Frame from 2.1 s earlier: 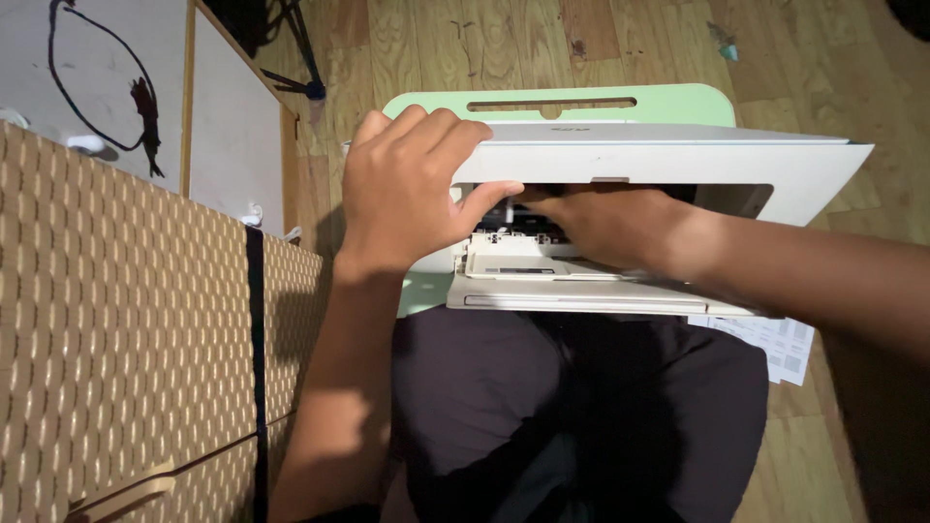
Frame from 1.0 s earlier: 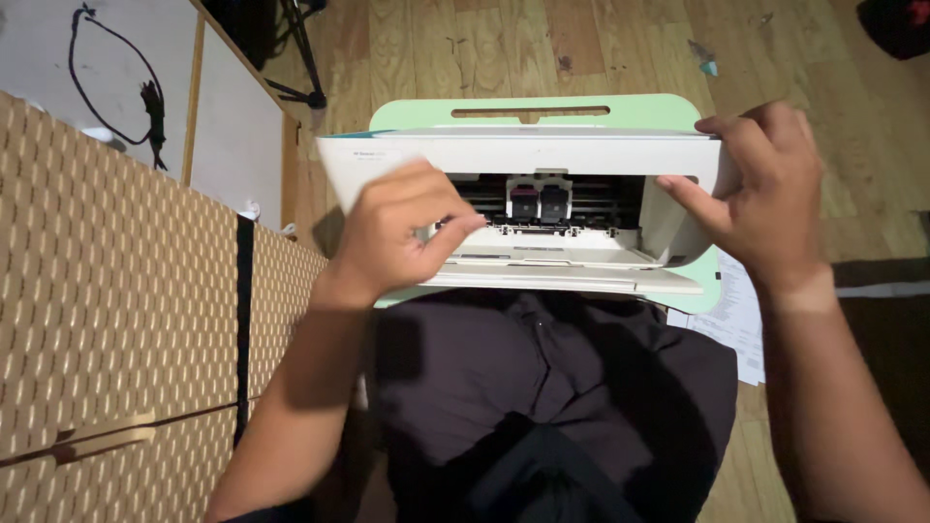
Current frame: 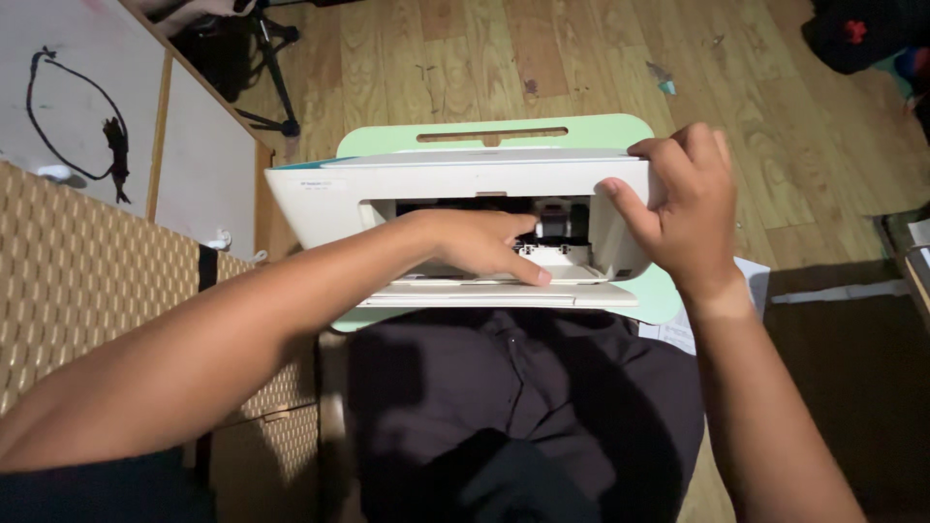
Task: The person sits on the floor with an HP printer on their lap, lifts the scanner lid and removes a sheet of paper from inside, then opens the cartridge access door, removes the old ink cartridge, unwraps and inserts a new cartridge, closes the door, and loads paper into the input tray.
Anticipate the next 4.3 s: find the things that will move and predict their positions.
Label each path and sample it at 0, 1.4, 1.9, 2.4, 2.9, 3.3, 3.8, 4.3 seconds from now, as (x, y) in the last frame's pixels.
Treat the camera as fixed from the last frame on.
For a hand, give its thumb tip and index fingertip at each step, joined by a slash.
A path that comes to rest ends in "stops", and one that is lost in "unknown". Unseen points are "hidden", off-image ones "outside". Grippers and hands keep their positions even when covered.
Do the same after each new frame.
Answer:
left hand: (545, 279)/(528, 225) (576, 236)/(568, 233) (576, 232)/(572, 227) (567, 230)/(557, 222) (501, 228)/(484, 227) (471, 226)/(460, 224) (478, 223)/(470, 221) (479, 222)/(472, 223)

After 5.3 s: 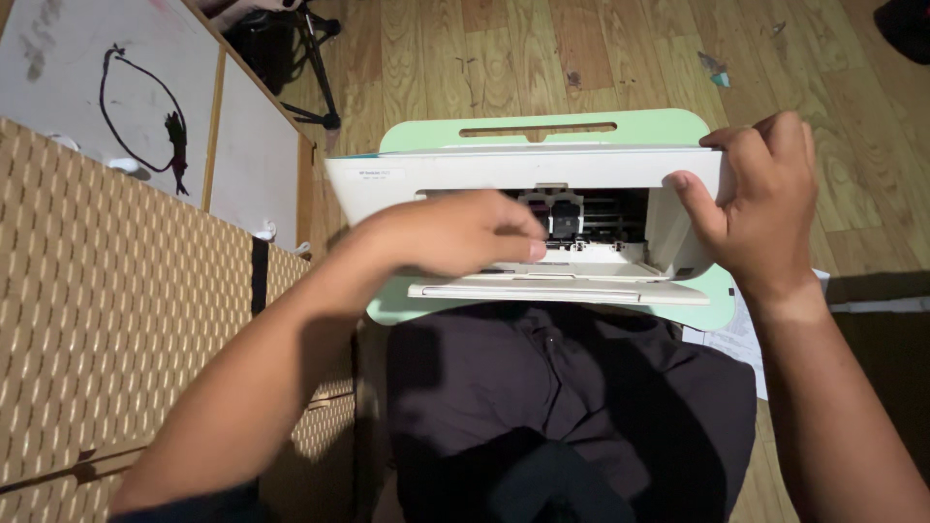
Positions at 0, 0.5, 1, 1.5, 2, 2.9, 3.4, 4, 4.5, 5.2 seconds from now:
black ink cartridge: (564, 219) (564, 219) (564, 219) (564, 219) (564, 219) (564, 220) (562, 221) (561, 219) (571, 218) (712, 189)
left hand: (532, 247)/(531, 242) (512, 199)/(482, 137) (519, 197)/(476, 142) (517, 194)/(475, 143) (519, 193)/(477, 140) (519, 193)/(474, 143) (519, 192)/(475, 140) (520, 193)/(473, 143) (520, 188)/(472, 140) (516, 180)/(476, 139)
right hand: (668, 179)/(713, 156) (679, 188)/(724, 155) (623, 273)/(597, 231) (593, 268)/(588, 215) (574, 257)/(571, 205) (571, 231)/(560, 206) (573, 232)/(563, 218) (563, 243)/(577, 213) (574, 248)/(591, 217) (735, 221)/(743, 172)

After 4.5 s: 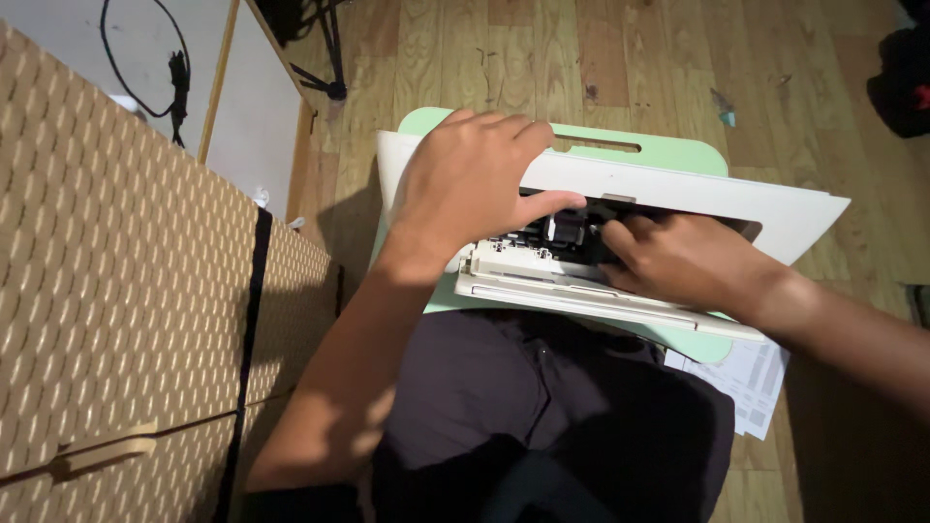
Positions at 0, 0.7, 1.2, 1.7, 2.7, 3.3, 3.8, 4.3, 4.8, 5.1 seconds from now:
white HP printer: (603, 232) (595, 227) (597, 223) (599, 223) (597, 224) (597, 223) (597, 224) (587, 234) stops
black ink cartridge: (600, 237) (796, 245) (753, 197) (714, 204) (721, 233) (735, 241) (756, 227) (741, 331) (693, 321) (695, 320)
left hand: (582, 203)/(536, 144) (579, 194)/(540, 143) (577, 190)/(539, 147) (580, 187)/(540, 147) (578, 190)/(536, 143) (579, 189)/(537, 141) (576, 191)/(536, 146) (566, 200)/(527, 152) stops
right hand: (609, 269)/(630, 241) (814, 274)/(827, 226) (789, 216)/(762, 181) (698, 231)/(733, 163) (688, 251)/(735, 218) (700, 243)/(760, 229) (773, 246)/(753, 211) (731, 345)/(749, 332) (683, 332)/(709, 331) (680, 332)/(712, 330)

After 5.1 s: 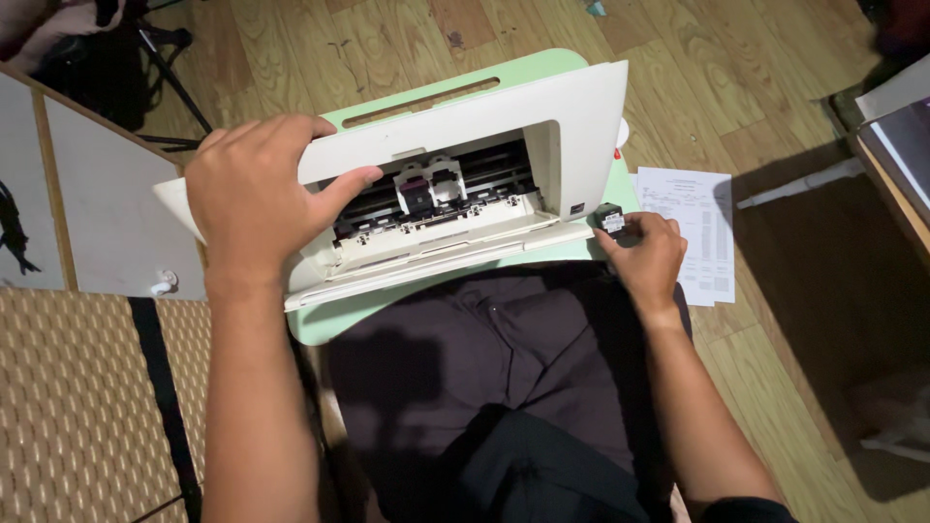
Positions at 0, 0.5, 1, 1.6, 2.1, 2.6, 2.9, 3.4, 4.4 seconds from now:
white HP printer: (421, 192) (424, 192) (423, 185) (426, 186) (424, 187) (429, 184) (428, 185) (426, 179) (416, 172)
magenta-topped ink cartridge: (416, 193) (416, 193) (416, 193) (419, 191) hidden hidden hidden (424, 192) (331, 69)
left hand: (378, 175)/(317, 144) (387, 171)/(325, 136) (376, 167)/(318, 124) (418, 228)/(412, 185) (416, 193)/(415, 148) (424, 218)/(413, 190) (426, 225)/(413, 194) (393, 228)/(398, 192) (330, 114)/(302, 82)
right hand: (601, 236)/(627, 222) (633, 189)/(657, 175) (443, 129)/(444, 73) (436, 127)/(448, 75) (435, 133)/(452, 76) (432, 133)/(451, 78) (432, 133)/(452, 82) (431, 122)/(443, 70) (405, 154)/(408, 108)

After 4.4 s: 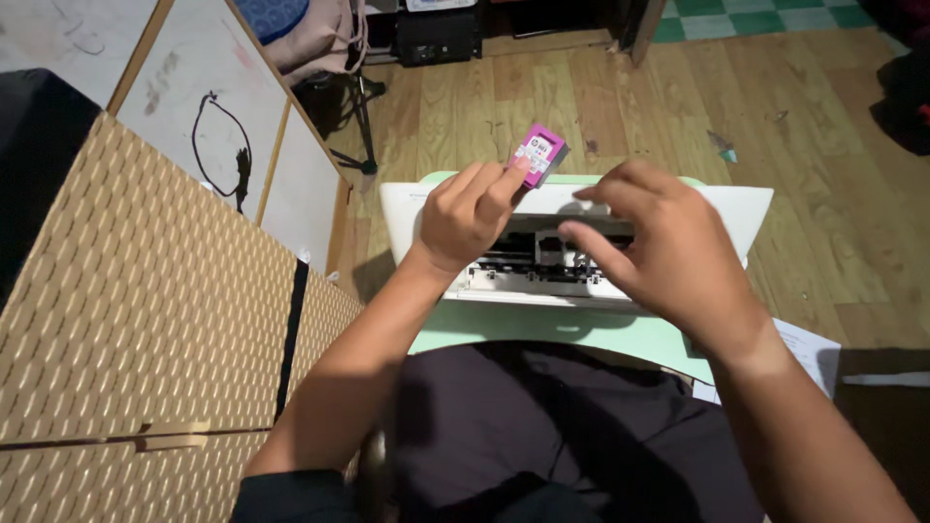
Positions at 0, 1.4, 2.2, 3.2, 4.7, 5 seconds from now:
white HP printer: (570, 244) (562, 254) (562, 251) (562, 251) (564, 263) (564, 265)
magenta-topped ink cartridge: (539, 155) (682, 275) (682, 278) (687, 281) (796, 318) (749, 312)
left hand: (516, 183)/(521, 159) (529, 194)/(517, 159) (528, 187)/(519, 158) (529, 188)/(521, 165) (515, 202)/(503, 203) (514, 205)/(504, 209)
right hand: (573, 229)/(587, 197) (718, 297)/(661, 274) (717, 301)/(660, 274) (723, 305)/(666, 278) (782, 327)/(816, 300) (752, 324)/(768, 305)

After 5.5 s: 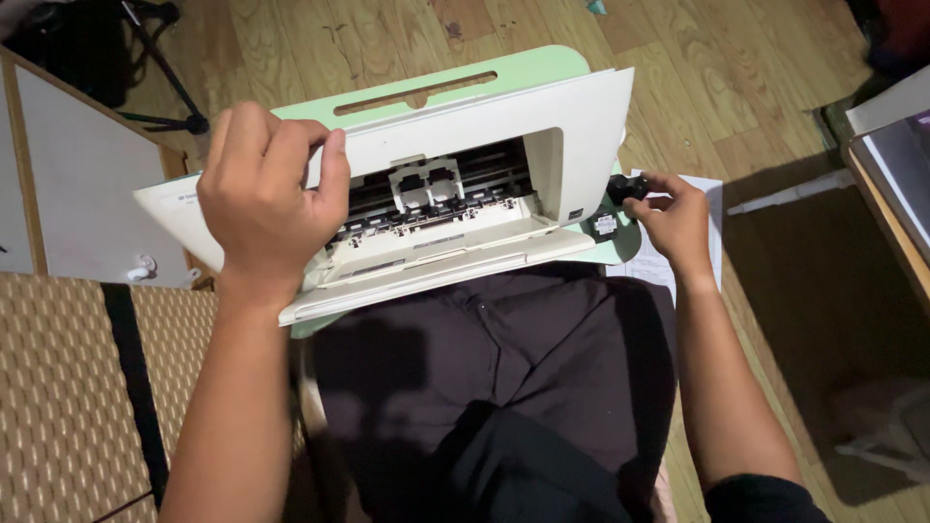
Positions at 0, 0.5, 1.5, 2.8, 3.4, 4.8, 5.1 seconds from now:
white HP printer: (418, 196) (415, 195) (416, 195) (425, 193) (417, 183) (414, 176) (413, 177)
magenta-topped ink cartridge: (628, 189) (660, 213) (577, 243) (574, 251) stops
left hand: (330, 140)/(316, 149) (329, 139)/(314, 151) (323, 135)/(309, 148) (232, 213)/(124, 179) (226, 217)/(136, 172) (223, 205)/(144, 159) (222, 204)/(143, 158)
right hand: (629, 202)/(642, 176) (683, 216)/(646, 221) (590, 251)/(574, 268) (604, 158)/(641, 100) (598, 89)/(633, 42) (602, 79)/(635, 36) (602, 82)/(633, 39)

